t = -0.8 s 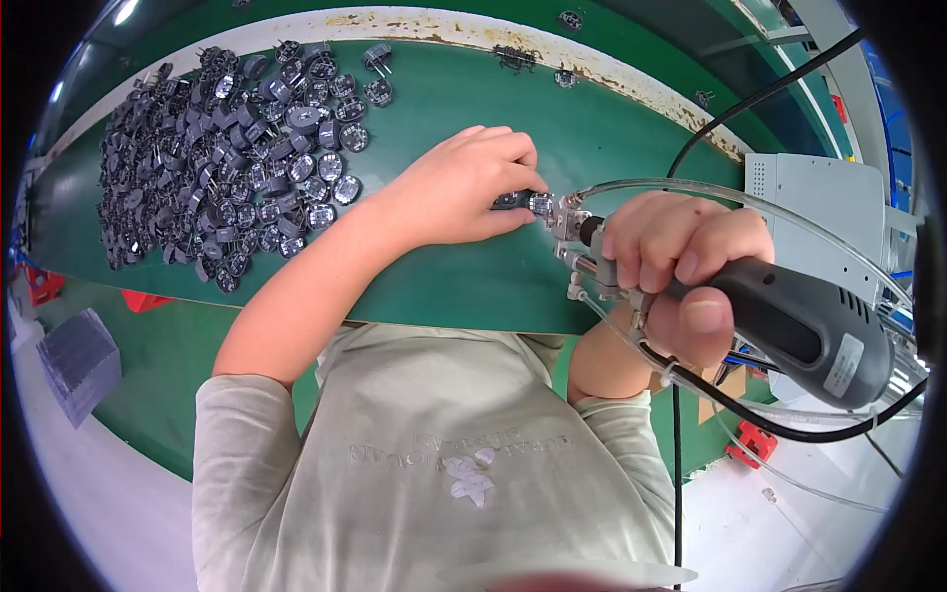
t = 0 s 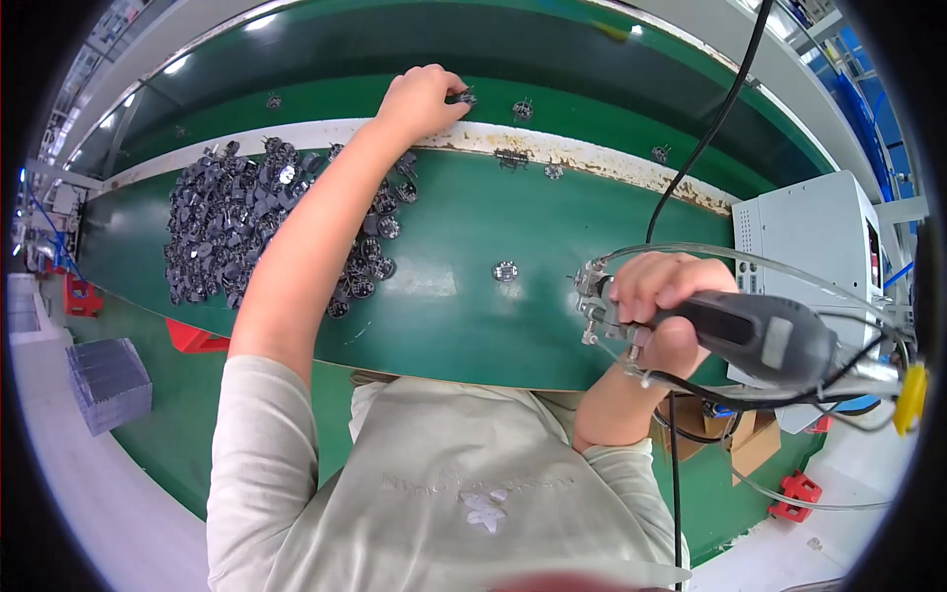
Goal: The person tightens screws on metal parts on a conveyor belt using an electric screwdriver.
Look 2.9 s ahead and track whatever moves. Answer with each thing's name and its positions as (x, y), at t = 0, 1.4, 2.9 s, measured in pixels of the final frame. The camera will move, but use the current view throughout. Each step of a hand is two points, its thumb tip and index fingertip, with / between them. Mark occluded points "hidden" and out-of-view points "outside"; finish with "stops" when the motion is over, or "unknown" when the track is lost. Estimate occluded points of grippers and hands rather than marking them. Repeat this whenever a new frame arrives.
grey electric screwdriver: (725, 323) (702, 309) (686, 253)
small round grey metal part: (463, 98) (408, 112) (408, 112)
small round grey metal part: (505, 271) hidden (526, 270)
right hand: (648, 347)/(675, 297) (654, 311)/(669, 283) (588, 237)/(610, 246)

